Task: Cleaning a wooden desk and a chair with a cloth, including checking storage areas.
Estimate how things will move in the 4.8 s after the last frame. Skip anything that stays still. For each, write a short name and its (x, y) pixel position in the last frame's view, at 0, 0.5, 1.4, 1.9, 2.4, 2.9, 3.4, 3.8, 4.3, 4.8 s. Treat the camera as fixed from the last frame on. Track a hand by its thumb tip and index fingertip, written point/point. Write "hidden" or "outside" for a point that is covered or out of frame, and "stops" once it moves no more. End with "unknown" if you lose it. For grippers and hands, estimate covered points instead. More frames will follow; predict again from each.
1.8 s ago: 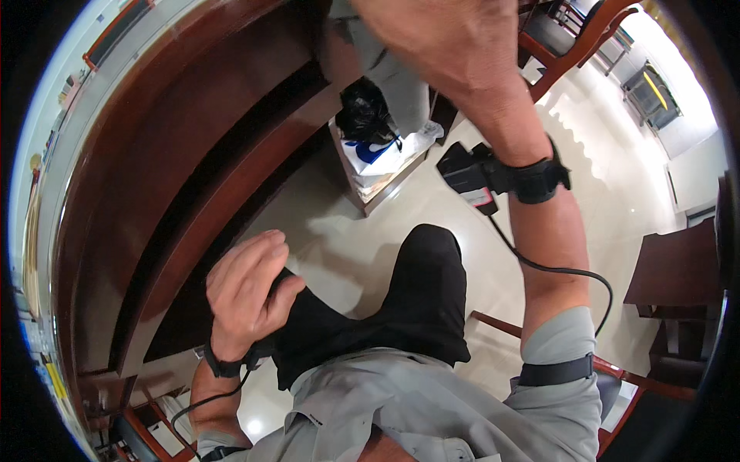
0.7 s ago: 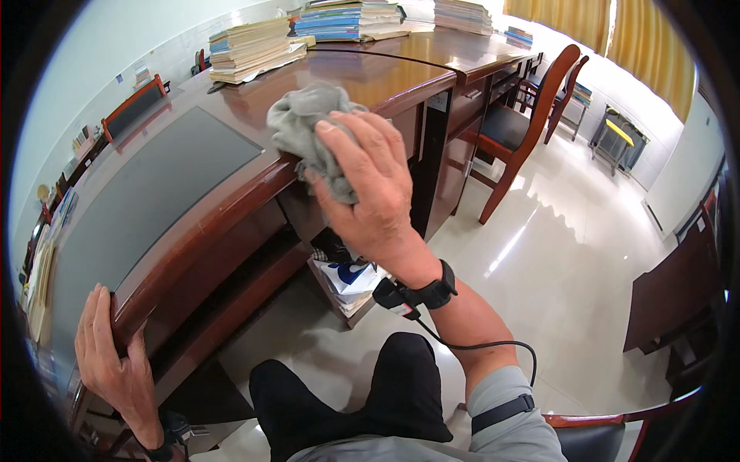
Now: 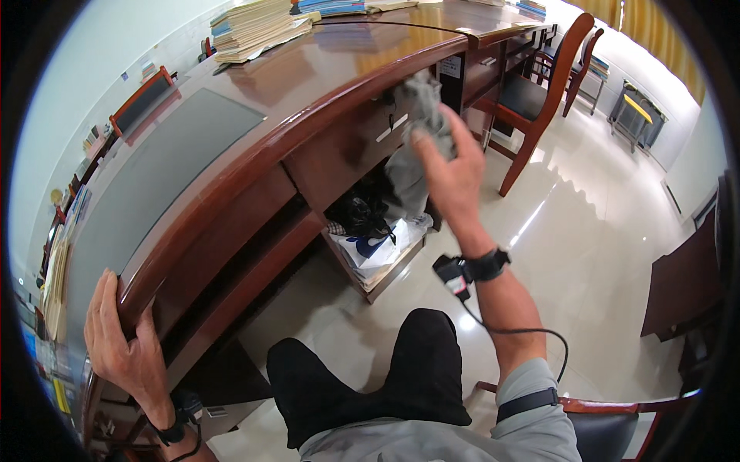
gray cloth: (419, 139) (379, 150) (446, 99) (297, 225) (355, 221) (275, 171) (310, 116) (298, 133) (269, 182) (246, 227)
left hand: (131, 300)/(109, 271) (114, 273)/(88, 243) (139, 221)/(105, 186) (344, 290)/(304, 223) (368, 244)/(363, 217) (276, 166)/(247, 154) (325, 129)/(304, 110) (301, 134)/(296, 121) (290, 143)/(295, 131) (243, 226)/(237, 215)
right hand: (419, 134)/(434, 107) (366, 166)/(374, 135) (441, 121)/(485, 50) (312, 249)/(312, 194) (355, 245)/(363, 203) (436, 189)/(437, 168) (453, 167)/(453, 138) (371, 156)/(379, 107) (378, 172)/(387, 161) (374, 166)/(381, 159)

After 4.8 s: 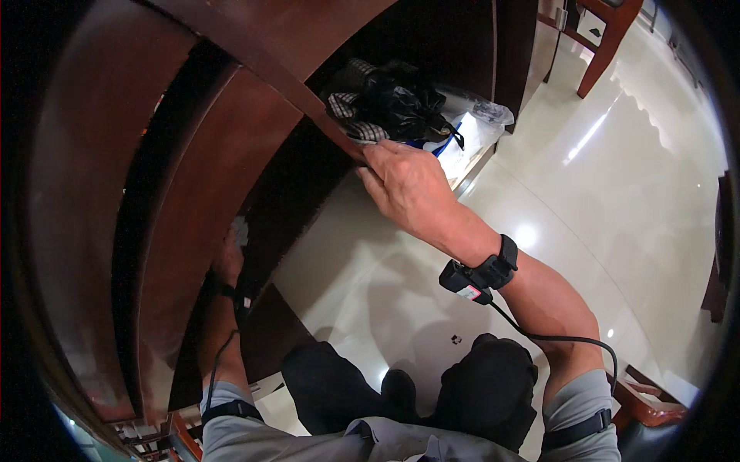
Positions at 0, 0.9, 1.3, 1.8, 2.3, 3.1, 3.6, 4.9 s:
gray cloth: (239, 231) (253, 212) (261, 201) hidden hidden hidden hidden hidden
black umbrella with plaid trim: (387, 104) (387, 104) (387, 104) (387, 104) (312, 112) (312, 117) (324, 111) (593, 202)
left hand: (236, 230)/(230, 219) (283, 192)/(277, 174) (276, 198)/(253, 172) (280, 210)/(261, 188) (283, 212)/(271, 199) (283, 219)/(269, 202) (285, 213)/(276, 216) (282, 203)/(265, 193)
right hand: (364, 167)/(372, 160) (295, 193)/(300, 181) (371, 193)/(372, 189) (385, 164)/(386, 158) (363, 142)/(366, 116) (353, 149)/(359, 127) (376, 132)/(383, 122) (575, 229)/(577, 227)

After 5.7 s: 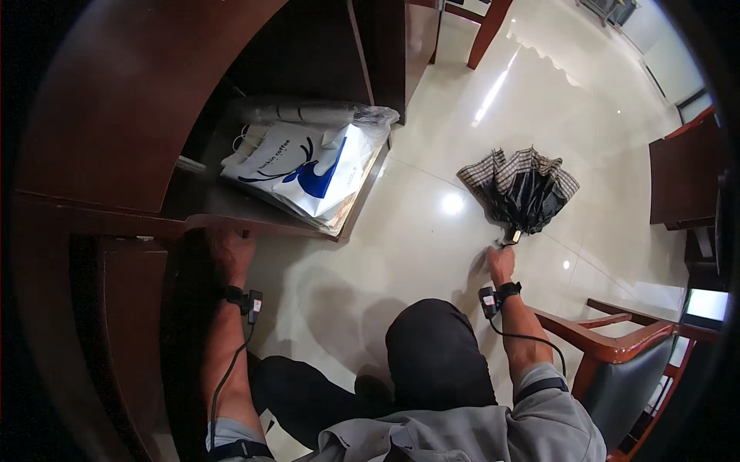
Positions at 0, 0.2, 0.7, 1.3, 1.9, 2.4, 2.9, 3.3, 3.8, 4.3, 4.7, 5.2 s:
white paper bag with blue deer logo: (301, 167) (301, 167) (301, 167) (290, 170) (381, 189) (466, 176) (475, 185) (482, 196) (511, 159) (497, 146) (465, 149) (461, 144)
left hand: (247, 224)/(234, 220) (251, 219)/(234, 213) (248, 219)/(231, 210) (247, 223)/(232, 211) (247, 226)/(237, 227) (251, 219)/(232, 208) (251, 215)/(231, 208) (251, 215)/(229, 206) (249, 216)/(226, 206) (250, 217)/(225, 203) (248, 220)/(230, 206) (247, 223)/(241, 225)
right hand: (489, 245)/(499, 249) (453, 235)/(456, 243) (333, 151)/(350, 171) (337, 173)/(348, 169) (443, 187)/(439, 185) (515, 193)/(511, 187) (519, 210)/(514, 203) (526, 221)/(521, 214) (532, 198)/(532, 198) (529, 172)/(532, 174) (488, 165)/(494, 168) (385, 137)/(392, 111)

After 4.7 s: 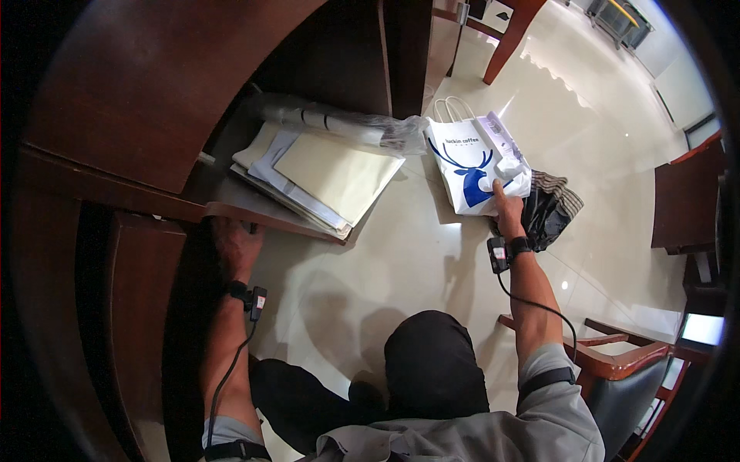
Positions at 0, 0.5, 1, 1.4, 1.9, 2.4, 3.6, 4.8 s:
long roll wrapped in clear plastic: (340, 125) (340, 125) (335, 122) (353, 137) (505, 147) (477, 139) (457, 159) (457, 159)
stack of papers and folders: (324, 178) (324, 178) (324, 178) (324, 178) (324, 178) (324, 178) (324, 178) (324, 160)
left hand: (255, 218)/(238, 203) (254, 221)/(247, 222) (257, 241)/(245, 236) (256, 226)/(250, 231) (253, 226)/(242, 220) (255, 221)/(242, 214) (251, 227)/(239, 222) (259, 232)/(246, 224)
right hand: (495, 181)/(501, 184) (398, 147)/(406, 121) (358, 152)/(368, 138) (405, 195)/(413, 176) (480, 223)/(488, 218) (483, 178)/(496, 170) (367, 177)/(370, 185) (377, 152)/(394, 146)

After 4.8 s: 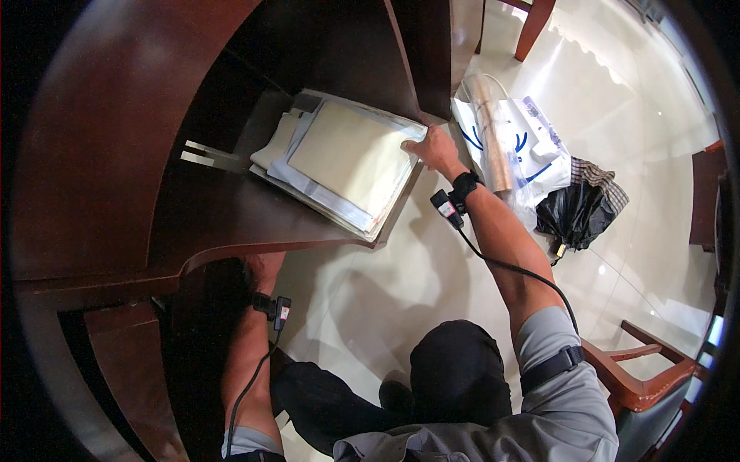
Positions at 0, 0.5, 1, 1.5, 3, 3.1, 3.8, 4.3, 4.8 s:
gray cloth: hidden hidden hidden hidden (271, 218) (275, 221) (277, 233) (278, 241) (417, 176)
stack of papers and folders: (343, 159) (344, 160) (342, 162) (338, 163) (685, 239) (689, 240) (708, 247) (672, 270) (650, 277)
left hand: (285, 233)/(271, 225) (279, 237)/(265, 226) (279, 235)/(266, 228) (283, 230)/(268, 231) (286, 220)/(255, 206) (288, 218)/(259, 204) (287, 214)/(264, 205) (288, 239)/(270, 226) (421, 194)/(408, 169)
right hand: (405, 142)/(424, 134) (403, 142)/(418, 144) (376, 160)/(374, 154) (368, 161)/(367, 161) (701, 184)/(698, 156) (704, 206)/(702, 182) unknown

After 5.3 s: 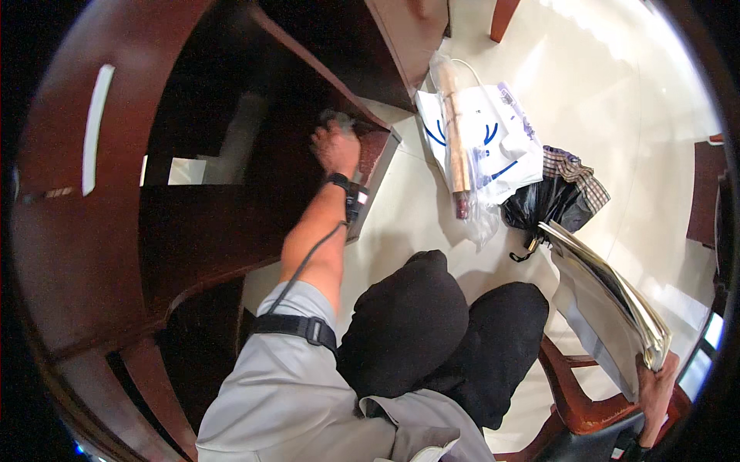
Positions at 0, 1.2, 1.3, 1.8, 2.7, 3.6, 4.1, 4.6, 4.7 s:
gray cloth: (336, 122) (384, 138) (391, 141) (262, 155) (322, 149) (324, 95) (366, 188) (396, 249) (389, 247)
stack of papers and folders: (607, 306) (591, 304) (591, 297) (584, 305) (580, 315) (626, 298) (636, 256) (530, 212) (432, 215)
left hand: (346, 126)/(332, 117) (392, 148)/(387, 131) (392, 157)/(387, 139) (277, 156)/(268, 155) (314, 163)/(305, 158) (348, 95)/(326, 88) (380, 212)/(379, 195) (396, 260)/(392, 240) (390, 260)/(387, 237)
right hand: (645, 363)/(657, 348) (641, 361)/(650, 340) (646, 358)/(652, 334) (632, 364)/(643, 341) (628, 362)/(635, 344) (674, 374)/(692, 353) unknown

